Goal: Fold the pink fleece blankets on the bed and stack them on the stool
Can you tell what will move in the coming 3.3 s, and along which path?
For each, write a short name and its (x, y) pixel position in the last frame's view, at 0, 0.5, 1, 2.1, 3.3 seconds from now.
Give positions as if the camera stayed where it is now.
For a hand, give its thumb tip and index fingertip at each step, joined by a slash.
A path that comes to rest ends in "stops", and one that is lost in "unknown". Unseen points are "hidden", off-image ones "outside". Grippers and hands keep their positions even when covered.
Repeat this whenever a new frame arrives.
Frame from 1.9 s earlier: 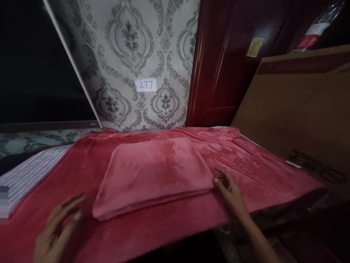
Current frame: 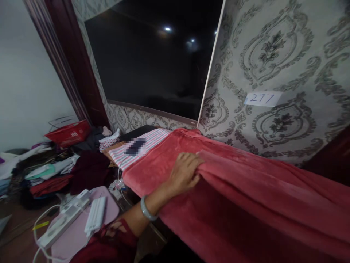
light pink fleece blanket: (273, 212) (262, 197) (245, 213) (243, 215) (248, 206)
left hand: (197, 174)/(205, 164) (215, 131)/(213, 129) (212, 151)/(207, 153) (199, 155)/(191, 160) (197, 182)/(187, 180)

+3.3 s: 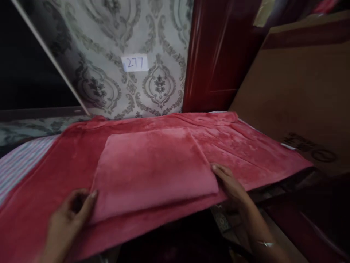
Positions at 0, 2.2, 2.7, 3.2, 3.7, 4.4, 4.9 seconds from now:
left hand: (97, 192)/(92, 197) (103, 161)/(99, 168) (117, 137)/(112, 138) unknown
right hand: (211, 167)/(208, 171) (191, 137)/(188, 145) (186, 135)/(184, 138) (170, 128)/(172, 129) (163, 136)/(165, 136) (173, 135)/(175, 136) (180, 133)/(185, 132)

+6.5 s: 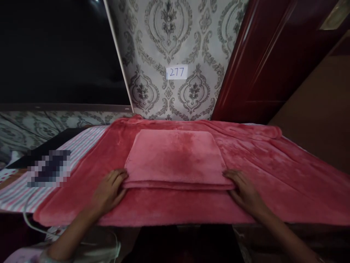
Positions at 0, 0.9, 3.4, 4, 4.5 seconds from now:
light pink fleece blanket: (177, 158) (176, 157) (176, 157) (171, 163) (171, 161)
left hand: (125, 185)/(129, 177) (157, 173)/(152, 155) (134, 132)/(133, 136) (129, 177)/(124, 181) (127, 180)/(123, 182)
right hand: (231, 185)/(223, 177) (195, 171)/(197, 155) (193, 138)/(193, 135) stops

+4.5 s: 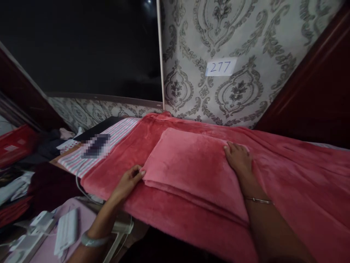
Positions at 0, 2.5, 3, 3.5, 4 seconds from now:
light pink fleece blanket: (196, 168) (202, 166) stops
left hand: (149, 174)/(145, 175) (154, 170)/(148, 167) (142, 155)/(142, 150) (198, 134)/(194, 127) (180, 130)/(176, 130)
right hand: (226, 146)/(226, 142) (275, 213)/(279, 220) (302, 200)/(295, 187) (227, 138)/(227, 137) (228, 143)/(226, 142)

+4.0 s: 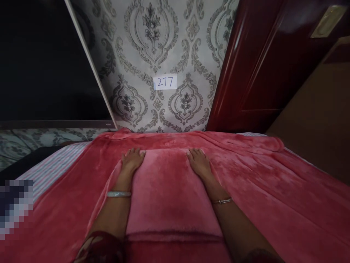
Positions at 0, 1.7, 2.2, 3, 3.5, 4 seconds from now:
left hand: (143, 151)/(140, 150) (134, 153)/(126, 148) (204, 205)/(197, 180) (165, 180)/(164, 163) (168, 160)/(163, 152) (128, 157)/(126, 153)
right hand: (189, 153)/(188, 151) (195, 149)/(190, 148) (195, 149)/(190, 149) (195, 148)/(190, 150) (194, 151)/(189, 152) (194, 151)/(189, 151)

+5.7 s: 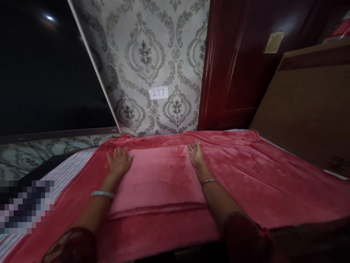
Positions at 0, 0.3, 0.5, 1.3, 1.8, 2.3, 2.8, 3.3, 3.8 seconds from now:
left hand: (135, 155)/(130, 148) (179, 174)/(175, 159) (185, 182)/(181, 167) (121, 190)/(119, 180) (148, 186)/(146, 172) (149, 187)/(146, 172) (147, 187)/(146, 172) (147, 186)/(145, 172) (133, 191)/(129, 179)
right hand: (201, 141)/(195, 138) (192, 144)/(190, 140) (186, 156)/(185, 150) (192, 155)/(187, 150) (160, 182)/(163, 166) (195, 171)/(197, 160) (178, 152)/(181, 147) (179, 162)/(181, 152) (200, 176)/(202, 164)

